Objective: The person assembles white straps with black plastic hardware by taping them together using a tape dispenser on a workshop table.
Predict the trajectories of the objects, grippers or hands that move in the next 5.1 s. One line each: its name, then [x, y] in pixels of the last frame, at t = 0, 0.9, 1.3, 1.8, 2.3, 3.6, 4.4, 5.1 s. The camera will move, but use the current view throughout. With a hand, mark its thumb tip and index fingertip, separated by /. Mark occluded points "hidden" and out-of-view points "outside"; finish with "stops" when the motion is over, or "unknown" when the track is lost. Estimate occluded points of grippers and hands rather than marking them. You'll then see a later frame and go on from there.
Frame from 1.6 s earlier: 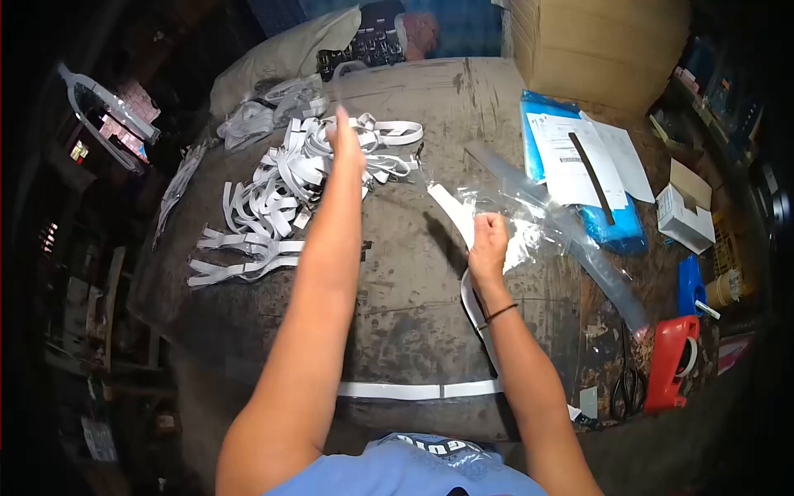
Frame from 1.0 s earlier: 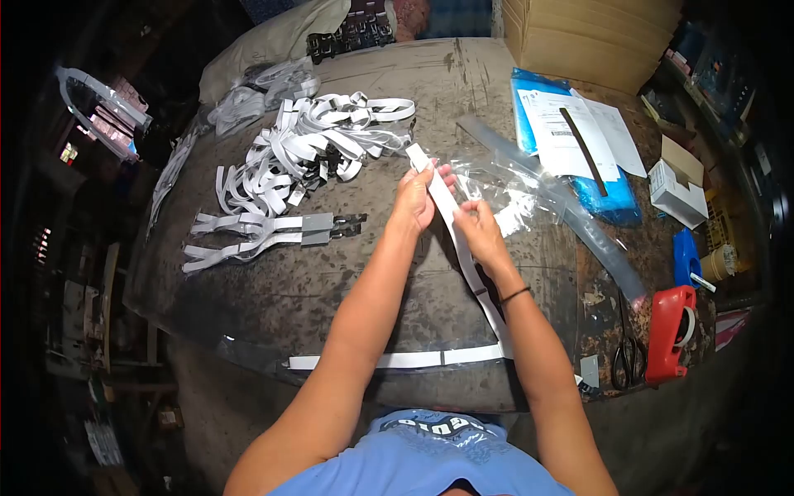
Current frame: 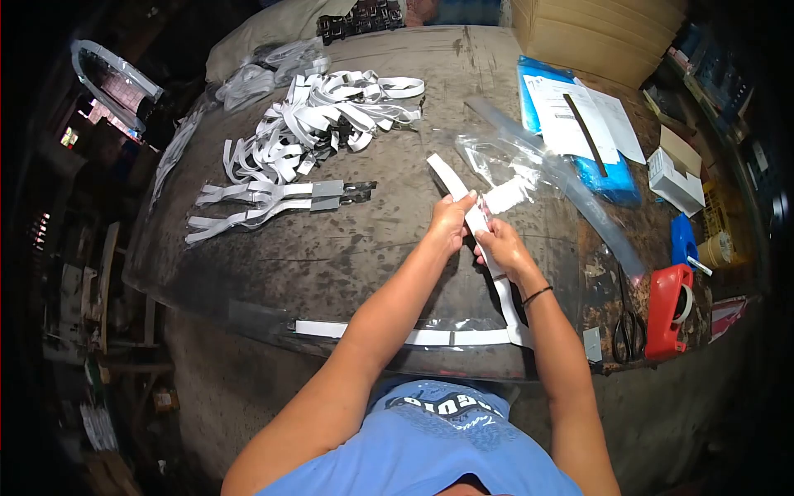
white Y-shaped strap with black buckle: [506, 300] [508, 305] [513, 295] [511, 305] [511, 320] [507, 296] [514, 308] [512, 310]
long clear plastic sleeve: [462, 196] [474, 196] [460, 197] [472, 208] [478, 224] [467, 209] [469, 217] [469, 217]
left hand: [474, 193]/[473, 195] [480, 208]/[481, 212] [430, 125]/[436, 128] [419, 184]/[426, 197] [470, 206]/[471, 208] [501, 254]/[494, 252] [489, 301]/[486, 279] [487, 302]/[484, 268]
right hand: [475, 230]/[475, 233] [490, 220]/[488, 228] [487, 236]/[486, 244] [483, 226]/[476, 231] [500, 276]/[502, 273] [510, 271]/[518, 246] [517, 263]/[522, 258] [520, 277]/[527, 271]

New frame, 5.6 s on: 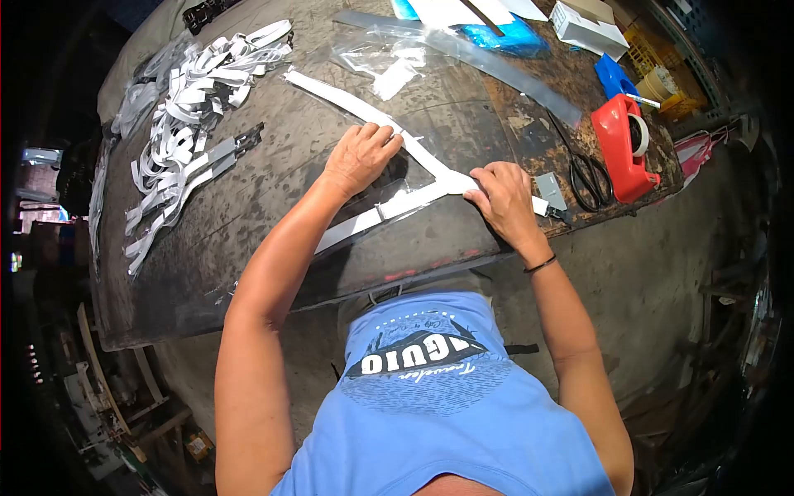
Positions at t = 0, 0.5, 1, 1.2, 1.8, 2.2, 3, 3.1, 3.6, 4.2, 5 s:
small clear plastic bag: [399, 50] [399, 50] [399, 50] [399, 50] [399, 42] outside outside [556, 13] [567, 61] stops
small clear plastic bag: [367, 57] [367, 57] [367, 57] [367, 57] [367, 57] [367, 57] [367, 57] [367, 57] [410, 39] outside [566, 51]
left hand: [385, 152]/[399, 138] [400, 164]/[408, 155] [435, 238]/[435, 227] [433, 228]/[431, 221] [433, 225]/[429, 222] [435, 225]/[432, 221] [436, 227]/[425, 228] stops
right hand: [470, 195]/[477, 178] [459, 190]/[464, 172] [465, 82]/[470, 86] [422, 74]/[427, 63] [419, 41]/[407, 23] outside outside [582, 25]/[580, 22] [436, 48]/[443, 33] outside [585, 41]/[589, 39]

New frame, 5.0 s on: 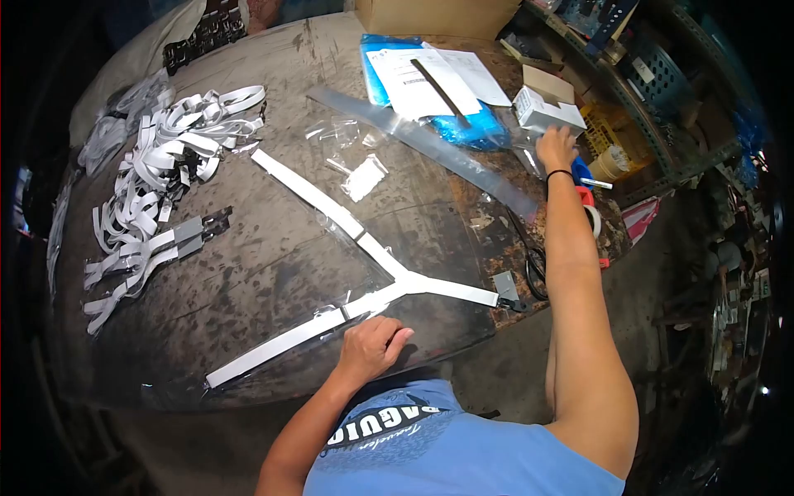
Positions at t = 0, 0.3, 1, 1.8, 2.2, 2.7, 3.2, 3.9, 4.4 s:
small clear plastic bag: [362, 176] [362, 176] [390, 117] [527, 19] [535, 130] [512, 149] stops
small clear plastic bag: [335, 139] [335, 139] [335, 139] [335, 139] [335, 139] [332, 137] [339, 402] [420, 395] [397, 374]
left hand: [407, 333]/[397, 332] [408, 331]/[399, 330] [408, 332]/[398, 331] [409, 333]/[399, 331] [410, 334]/[399, 332] [409, 332]/[398, 330] [338, 320]/[395, 259] [348, 292]/[361, 281] [329, 352]/[324, 355]
right hand: [548, 133]/[552, 130] [402, 148]/[402, 143] [411, 94]/[409, 99] [535, 25]/[533, 26] [546, 120]/[549, 108] [336, 143]/[346, 141] [408, 304]/[399, 305] [474, 341]/[468, 344] [350, 402]/[341, 360]

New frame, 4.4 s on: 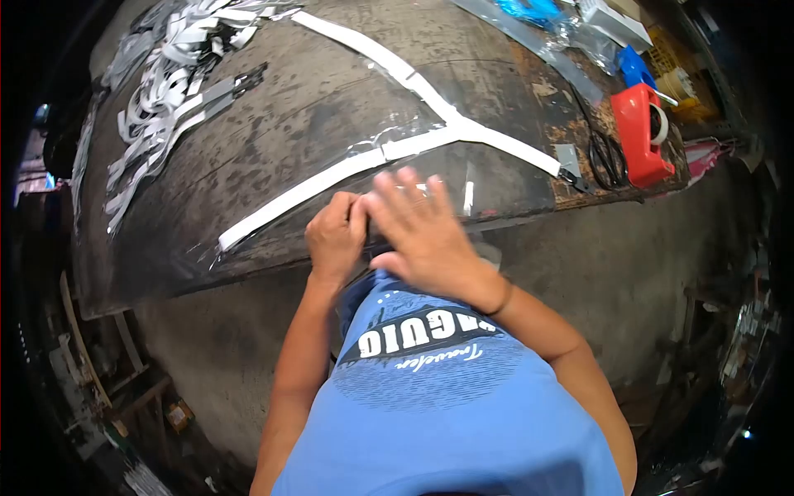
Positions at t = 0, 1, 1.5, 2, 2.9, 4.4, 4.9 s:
white Y-shaped strap with black buckle: [460, 128] [460, 128] [460, 128] [460, 128] [454, 129] [444, 115] [465, 127]
small clear plastic bag: [447, 201] [354, 181] [421, 205] [522, 207] [627, 243] [632, 231] [623, 240]
small gray rectangular piece: [567, 159] [567, 159] [567, 159] [567, 159] [567, 159] hidden [523, 160]
left hand: [363, 198]/[356, 204] [290, 118]/[311, 127] [377, 85]/[409, 79] [469, 174]/[460, 174] [558, 172]/[566, 148] [539, 152]/[532, 144] [519, 184]/[519, 145]
right hand: [379, 260]/[376, 197] [430, 157]/[431, 164] [452, 164]/[451, 178] [498, 204]/[492, 200] [613, 225]/[611, 229] [589, 163]/[596, 158] [603, 155]/[607, 172]

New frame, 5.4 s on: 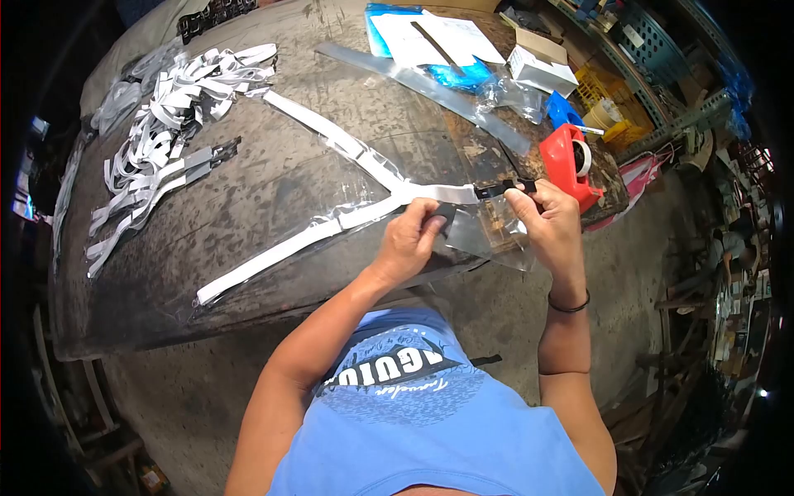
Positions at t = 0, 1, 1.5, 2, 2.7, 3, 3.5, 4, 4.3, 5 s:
white Y-shaped strap with black buckle: [404, 192] [401, 190] [389, 179] [377, 170] [375, 167] [375, 167] [374, 166] [376, 167] [373, 167] [377, 214]
small clear plastic bag: [499, 233] [517, 233] [520, 210] [533, 211] [529, 201] [533, 209] [527, 220] [527, 219] [522, 221] [518, 217]
small gray rectangular piece: [444, 216] [482, 194] [464, 182] [459, 179] [463, 182] [463, 184] [463, 182] [466, 190] stops
left hand: [438, 222]/[435, 209] [483, 204]/[493, 186] [478, 189]/[477, 187] [469, 184]/[466, 180] [473, 193]/[466, 183] [472, 195]/[467, 185] [475, 191]/[466, 185] [475, 202]/[468, 188] [474, 202]/[467, 193] [472, 207]/[474, 195]
right hand: [512, 194]/[516, 203] [513, 197]/[511, 201] [538, 200]/[536, 178] [543, 198]/[538, 199] [536, 203]/[538, 198] [535, 205]/[536, 202] [535, 205]/[544, 202] [531, 205]/[538, 201] [524, 211]/[524, 195] [516, 219]/[508, 199]

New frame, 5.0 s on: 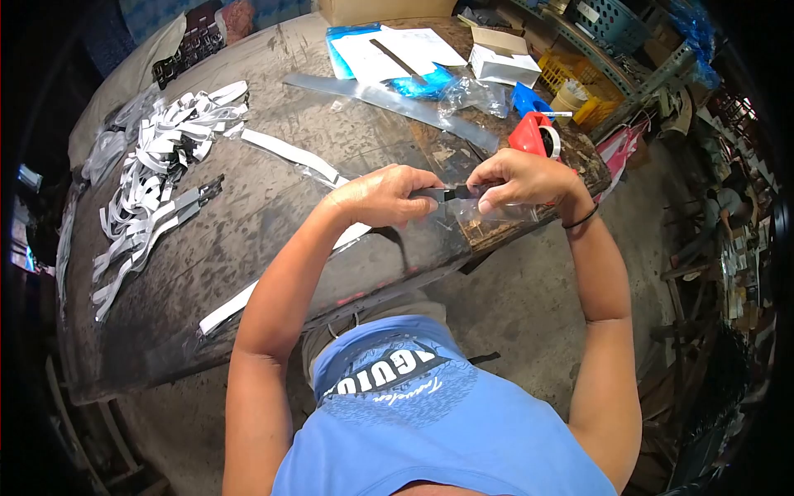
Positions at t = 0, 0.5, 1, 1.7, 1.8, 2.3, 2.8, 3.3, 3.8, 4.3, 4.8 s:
white Y-shaped strap with black buckle: [354, 229] [354, 230] [361, 234] [370, 231] [357, 234] [357, 235] [370, 223] [371, 227] [348, 188] [353, 192] [353, 194]
small clear plastic bag: [484, 211] [477, 194] [474, 201] [467, 203] [458, 192] [448, 178] [448, 144] [448, 158] [472, 135] [474, 137] [471, 143]
small gray rectangular piece: [428, 196] [428, 195] [430, 190] [426, 189] [425, 189] [425, 187] [406, 170] [411, 186] [412, 178] [420, 181] [419, 178]
left hand: [435, 208]/[438, 197] [431, 207]/[437, 194] [429, 205]/[444, 182] [429, 203]/[438, 185] [428, 199]/[438, 179] [430, 200]/[446, 166] [413, 174]/[421, 154] [416, 181]/[421, 159] [418, 183]/[422, 158] [427, 192]/[429, 168] [442, 185]/[427, 166]
right hand: [481, 213]/[472, 196] [479, 203]/[465, 191] [467, 204]/[461, 186] [458, 193]/[454, 187] [461, 191]/[457, 187] [468, 192]/[464, 185] [442, 134]/[445, 109] [451, 165]/[440, 167] [465, 151]/[455, 157] stops

